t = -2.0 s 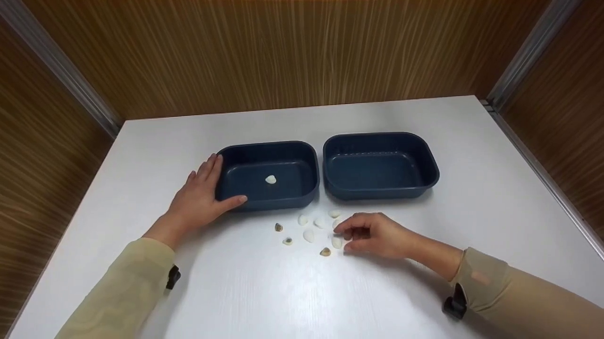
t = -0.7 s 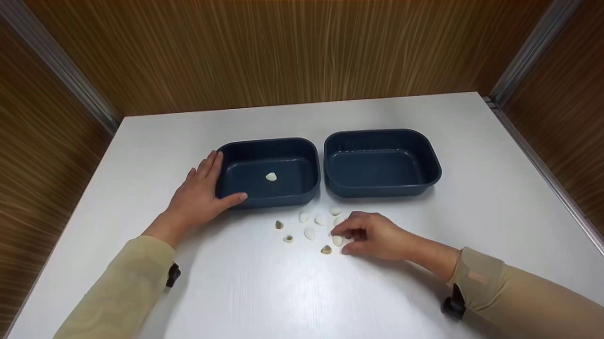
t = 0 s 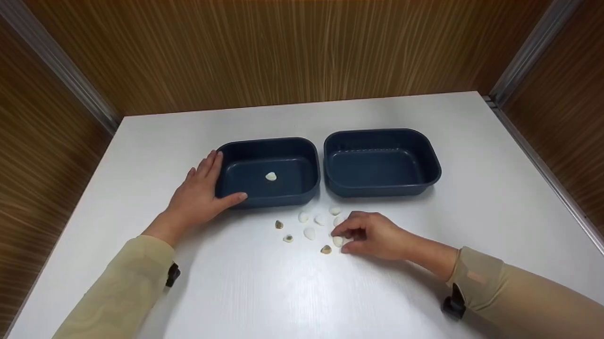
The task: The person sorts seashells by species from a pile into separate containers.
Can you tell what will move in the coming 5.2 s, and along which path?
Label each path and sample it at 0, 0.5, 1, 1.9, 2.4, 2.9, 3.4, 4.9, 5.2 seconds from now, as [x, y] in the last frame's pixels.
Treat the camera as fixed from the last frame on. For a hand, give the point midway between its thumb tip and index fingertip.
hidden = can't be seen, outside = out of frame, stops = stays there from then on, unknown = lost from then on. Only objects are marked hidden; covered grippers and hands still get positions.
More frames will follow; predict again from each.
white seashell: [338, 241] [339, 242] [339, 243] [342, 245] [341, 245] [342, 245] [327, 218] [285, 160] [284, 161]
right hand: [342, 241] [343, 241] [344, 243] [348, 245] [347, 246] [350, 244] [333, 217] [289, 157] [289, 157]

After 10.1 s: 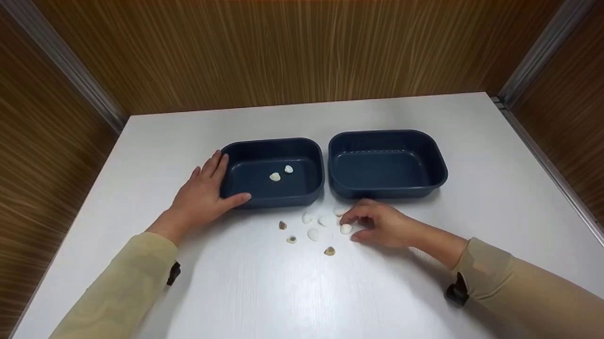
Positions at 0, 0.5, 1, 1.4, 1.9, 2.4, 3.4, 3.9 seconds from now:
white seashell: [345, 229] [347, 231] [348, 232] [349, 232] [349, 230] [349, 231] [344, 233] [301, 178]
right hand: [353, 229] [354, 231] [355, 232] [355, 232] [354, 232] [355, 231] [349, 230] [309, 182]

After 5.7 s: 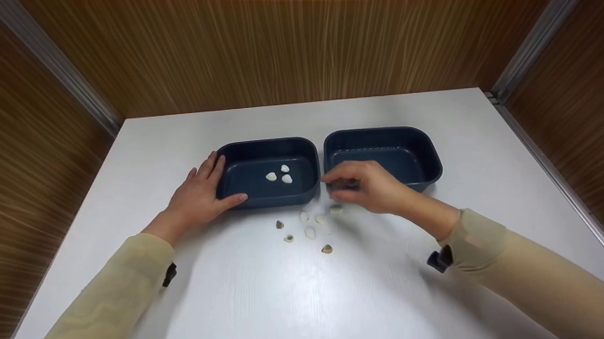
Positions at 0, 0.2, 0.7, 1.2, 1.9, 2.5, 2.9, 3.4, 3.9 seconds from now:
white seashell: [337, 210] [337, 210] [337, 210] [337, 210] [334, 211] [335, 217] [338, 221] stops

